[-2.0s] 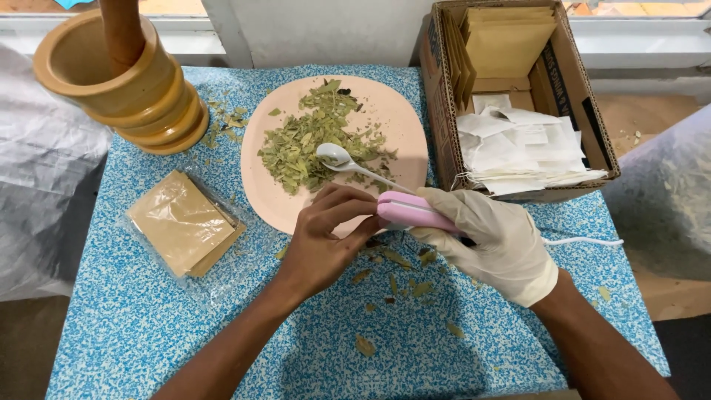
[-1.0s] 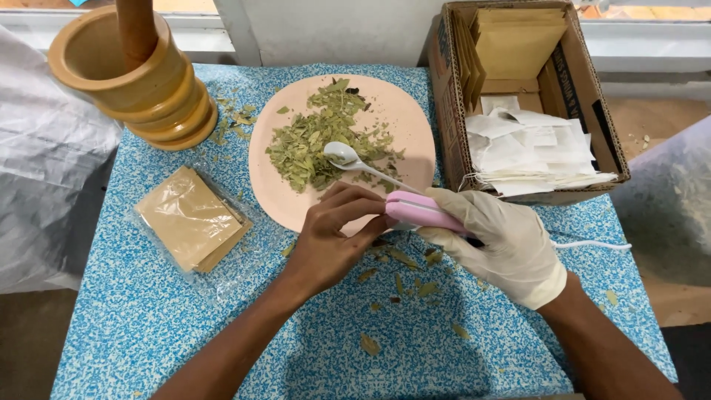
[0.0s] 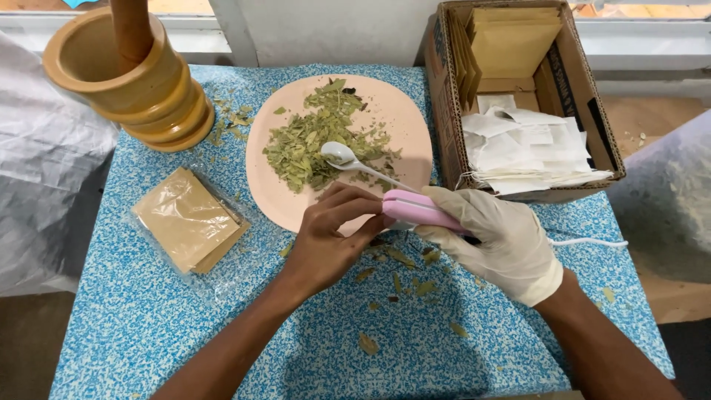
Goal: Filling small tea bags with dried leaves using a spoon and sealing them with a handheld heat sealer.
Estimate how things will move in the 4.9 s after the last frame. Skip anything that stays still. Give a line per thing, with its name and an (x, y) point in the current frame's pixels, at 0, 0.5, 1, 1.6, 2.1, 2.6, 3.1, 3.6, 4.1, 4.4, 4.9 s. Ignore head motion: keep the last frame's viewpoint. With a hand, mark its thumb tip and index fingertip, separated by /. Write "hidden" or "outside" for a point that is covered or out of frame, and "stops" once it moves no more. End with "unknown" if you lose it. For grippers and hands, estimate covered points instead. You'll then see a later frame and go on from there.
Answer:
left hand: (387, 222)/(391, 204) (386, 222)/(391, 203) (390, 225)/(396, 212) (389, 224)/(393, 209) (387, 223)/(384, 206) (392, 222)/(390, 184) (387, 223)/(392, 204) stops

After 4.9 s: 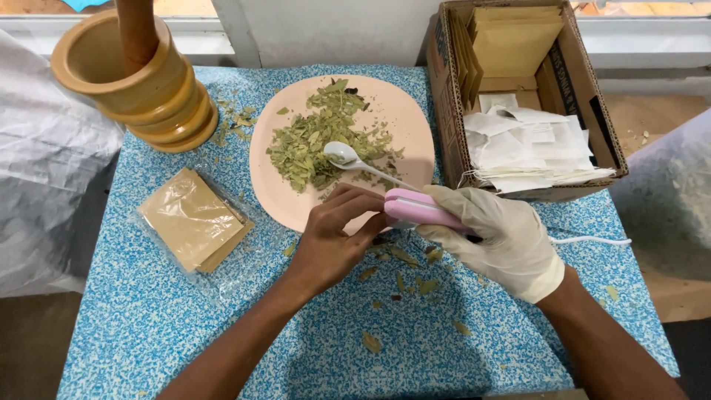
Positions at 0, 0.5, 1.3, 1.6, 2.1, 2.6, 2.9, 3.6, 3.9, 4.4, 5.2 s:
pink handheld heat sealer: (432, 210) (432, 209) (431, 211) (430, 210) (430, 210) (430, 209) (430, 210) (432, 209) (431, 209) (431, 211) (486, 203)
small white filled tea bag: (402, 224) (401, 224) (402, 225) (401, 224) (402, 223) (402, 223) (401, 224) (403, 223) (401, 224) (400, 225) (398, 203)
right hand: (426, 237)/(431, 189) (426, 236)/(430, 190) (426, 235)/(422, 189) (427, 232)/(419, 184) (427, 233)/(413, 185) (428, 232)/(425, 185) (426, 230)/(423, 186) (428, 233)/(423, 185) (425, 231)/(426, 184) (426, 236)/(428, 185) (463, 222)/(496, 138)

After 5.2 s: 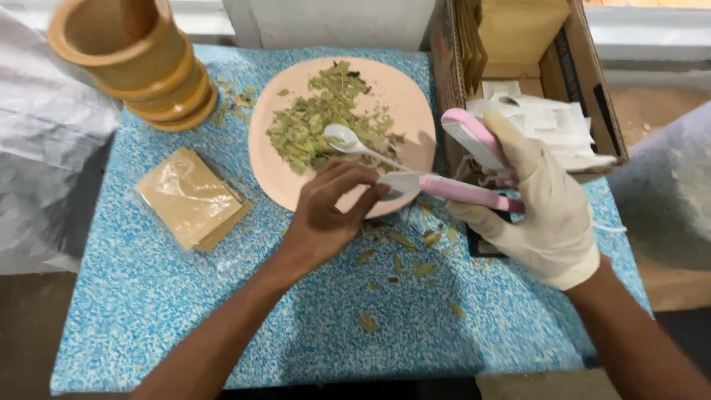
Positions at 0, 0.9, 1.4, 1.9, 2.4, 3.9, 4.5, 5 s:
pink handheld heat sealer: (487, 183) (525, 296) (516, 297) stops
small white filled tea bag: (398, 186) (400, 183) (402, 184) (384, 167) (356, 156) (205, 128) (211, 132) (312, 130)
brown kraft paper pouch: hidden hidden hidden hidden hidden (195, 222) (251, 228) (366, 194)
left hand: (385, 194)/(385, 185) (383, 191)/(378, 181) (383, 191)/(381, 180) (369, 173)/(359, 161) (363, 184)/(362, 170) (213, 140)/(213, 144) (221, 147)/(215, 145) (321, 147)/(316, 142)
right hand: (462, 204)/(499, 119) (497, 331)/(495, 251) (425, 195)/(431, 147) (400, 164)/(402, 153) (375, 159)/(378, 152) (213, 219)/(228, 231) (303, 222)/(333, 236) (402, 178)/(390, 168)

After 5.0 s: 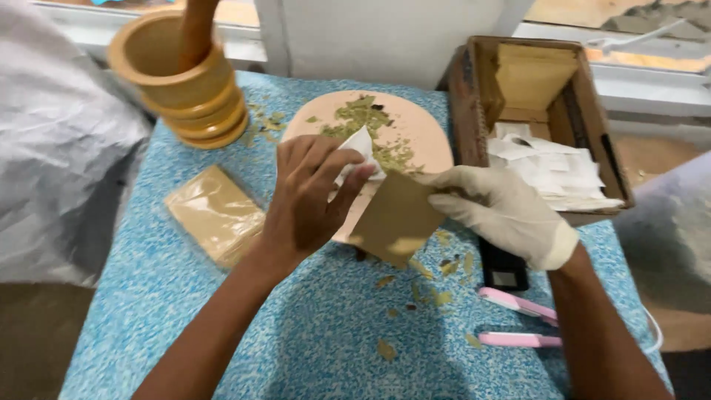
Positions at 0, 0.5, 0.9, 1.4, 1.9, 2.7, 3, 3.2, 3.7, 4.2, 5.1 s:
small white filled tea bag: (359, 156) (376, 185) (390, 192) (390, 201) (394, 197) (390, 210) stops
brown kraft paper pouch: (397, 218) (397, 227) (396, 248) stops
left hand: (368, 172)/(360, 167) (386, 203)/(383, 193) (396, 218)/(393, 210) (397, 218)/(390, 218) (402, 223)/(397, 215) (400, 231)/(392, 232) (399, 235)/(394, 233) stops
right hand: (433, 204)/(420, 194) (421, 223)/(416, 205) (409, 228)/(405, 214) (419, 230)/(413, 216) (417, 231)/(414, 220) (418, 233)/(416, 225) (415, 236)/(413, 228) (415, 237)/(412, 230) (414, 236)/(411, 230) (417, 238)/(412, 230) (423, 227)/(412, 222)

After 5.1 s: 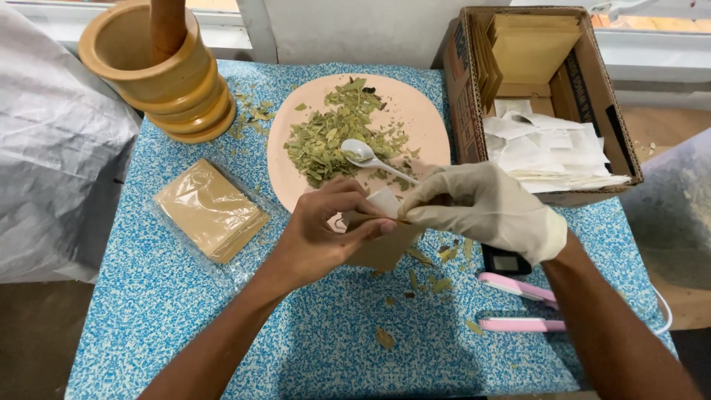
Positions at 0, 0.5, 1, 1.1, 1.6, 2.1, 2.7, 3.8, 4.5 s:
small white filled tea bag: (381, 203) (385, 210) (329, 158) (336, 162) (355, 190) (349, 210) (355, 192) (344, 211) hidden
brown kraft paper pouch: (382, 241) (385, 246) (437, 177) (413, 136) (371, 162) (368, 160) (372, 153) (385, 183) (391, 179)
left hand: (389, 227)/(387, 224) (390, 232)/(389, 229) (335, 172)/(334, 182) (349, 177)/(342, 175) (387, 198)/(365, 197) (369, 198)/(365, 206) (365, 192)/(358, 201) (346, 170)/(343, 185) (345, 172)/(344, 191)
right hand: (411, 218)/(401, 213) (413, 223)/(398, 213) (478, 177)/(486, 187) (463, 154)/(457, 152) (385, 202)/(386, 187) (391, 190)/(384, 181) (410, 185)/(400, 171) (424, 194)/(421, 181) (422, 187)/(423, 172)

